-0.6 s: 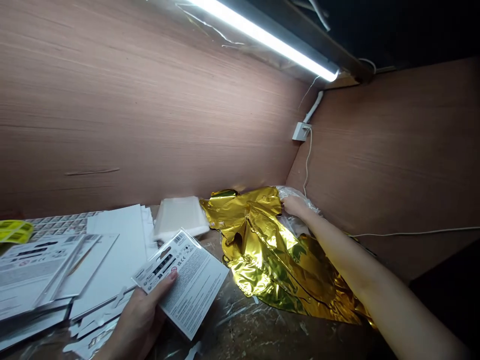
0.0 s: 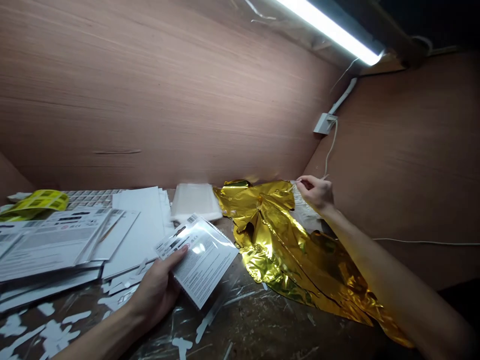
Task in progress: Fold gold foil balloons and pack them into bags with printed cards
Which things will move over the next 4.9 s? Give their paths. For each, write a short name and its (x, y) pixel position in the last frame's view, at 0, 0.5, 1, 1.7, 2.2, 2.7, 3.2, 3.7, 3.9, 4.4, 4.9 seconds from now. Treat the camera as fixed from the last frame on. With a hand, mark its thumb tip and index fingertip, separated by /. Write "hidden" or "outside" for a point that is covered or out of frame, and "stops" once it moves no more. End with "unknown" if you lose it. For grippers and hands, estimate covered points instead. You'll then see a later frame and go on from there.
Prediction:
clear bag with printed card: (198, 259) (195, 259) (195, 259) (200, 263) (205, 268) (206, 252) (201, 249) (199, 254) (198, 252) (209, 264) (194, 323)
thin white straw: (298, 182) (244, 245) (249, 234) (245, 240) hidden hidden hidden hidden hidden hidden hidden
left hand: (191, 251)/(196, 247) (186, 251)/(193, 245) (187, 254)/(192, 247) (201, 277)/(210, 271) (202, 283)/(209, 281) (199, 264)/(208, 256) (203, 260)/(212, 259) (201, 262)/(210, 260) (198, 260)/(205, 256) (203, 269)/(208, 270) outside
right hand: (296, 184)/(294, 184) (261, 230)/(258, 230) (266, 228)/(264, 223) (254, 251)/(250, 241) (252, 258)/(243, 249) (242, 245)/(238, 240) (214, 291)/(209, 294) (213, 298)/(213, 306) (225, 277)/(224, 287) (256, 264)/(253, 249) (230, 320)/(233, 330)

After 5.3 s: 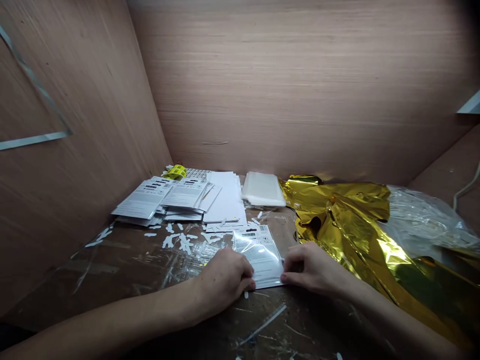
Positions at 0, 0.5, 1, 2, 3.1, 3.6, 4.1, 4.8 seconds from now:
clear bag with printed card: (259, 256) (259, 260) (229, 322) (126, 253) (166, 226) stops
gold foil balloon: (379, 265) (379, 265) (379, 265) (379, 265) (379, 264) (345, 242) (328, 243) (313, 265)
right hand: (283, 279)/(288, 279) (285, 265)/(292, 271) (241, 276)/(244, 287) (235, 259)/(244, 260) (342, 199)/(336, 202) (313, 261)/(302, 253) (370, 258)/(353, 254) (300, 264)/(290, 265)

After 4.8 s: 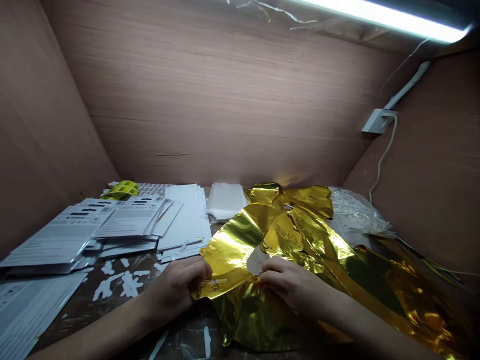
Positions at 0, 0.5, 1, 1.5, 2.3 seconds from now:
gold foil balloon: (277, 280) (277, 283) (279, 290) (285, 295) (298, 276)
left hand: (203, 281)/(204, 286) (203, 277)/(205, 276) (195, 264)/(203, 262) (194, 318)/(207, 300) (219, 301)/(225, 308)
right hand: (266, 282)/(257, 284) (277, 285)/(269, 293) unknown

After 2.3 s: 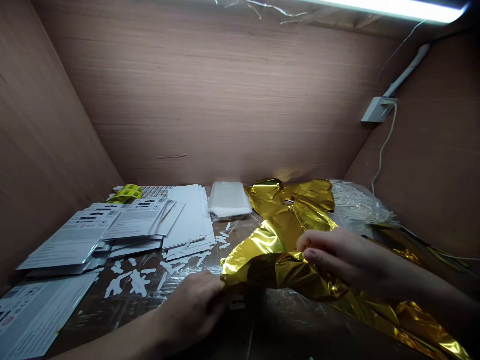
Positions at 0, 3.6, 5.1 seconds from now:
gold foil balloon: (296, 268) (274, 276) (256, 263)
left hand: (223, 295)/(229, 301) (233, 314)/(249, 296) (210, 270)/(217, 263)
right hand: (305, 257)/(305, 262) outside/(270, 318) (245, 289)/(228, 254)

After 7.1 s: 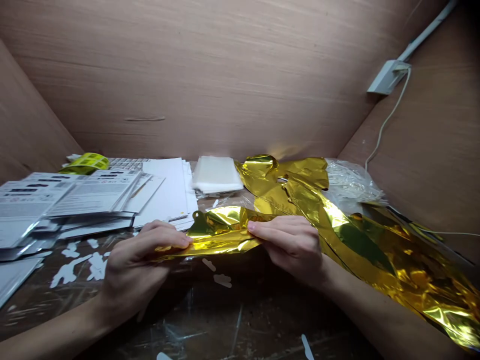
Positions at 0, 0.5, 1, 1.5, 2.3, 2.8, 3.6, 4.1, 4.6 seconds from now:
gold foil balloon: (229, 233) (210, 262) (219, 258) (221, 257) (229, 258) (230, 258) (230, 260) (231, 260) (224, 279)
left hand: (187, 254)/(189, 245) (182, 272)/(197, 249) (194, 303)/(210, 304) (199, 301)/(218, 302) (204, 315)/(225, 310) (206, 311)/(228, 304) (207, 309)/(228, 306) (207, 305)/(227, 303) (205, 307)/(217, 310)
right hand: (258, 239)/(243, 230) (246, 253)/(226, 254) (271, 209)/(265, 202) (266, 201)/(257, 200) (253, 215)/(256, 205) (253, 221)/(253, 217) (249, 223)/(251, 215) (249, 229)/(251, 222) (251, 239)/(230, 234)

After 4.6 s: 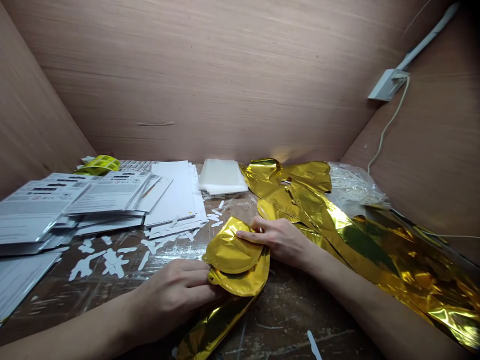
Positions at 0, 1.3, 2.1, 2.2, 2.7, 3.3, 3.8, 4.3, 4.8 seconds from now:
left hand: (217, 299)/(227, 303) (218, 303)/(222, 311) (218, 303)/(221, 311) (218, 302)/(222, 309) (222, 298)/(233, 300) (220, 296)/(226, 300) (218, 292)/(226, 299) (215, 287)/(226, 293) (216, 290)/(226, 293)
right hand: (257, 238)/(236, 233) (271, 243)/(253, 242) (272, 211)/(278, 185) (265, 221)/(261, 195) (245, 303)/(248, 288) (233, 298)/(242, 294) (237, 267)/(238, 278) (237, 263)/(235, 275) (240, 264)/(236, 274)

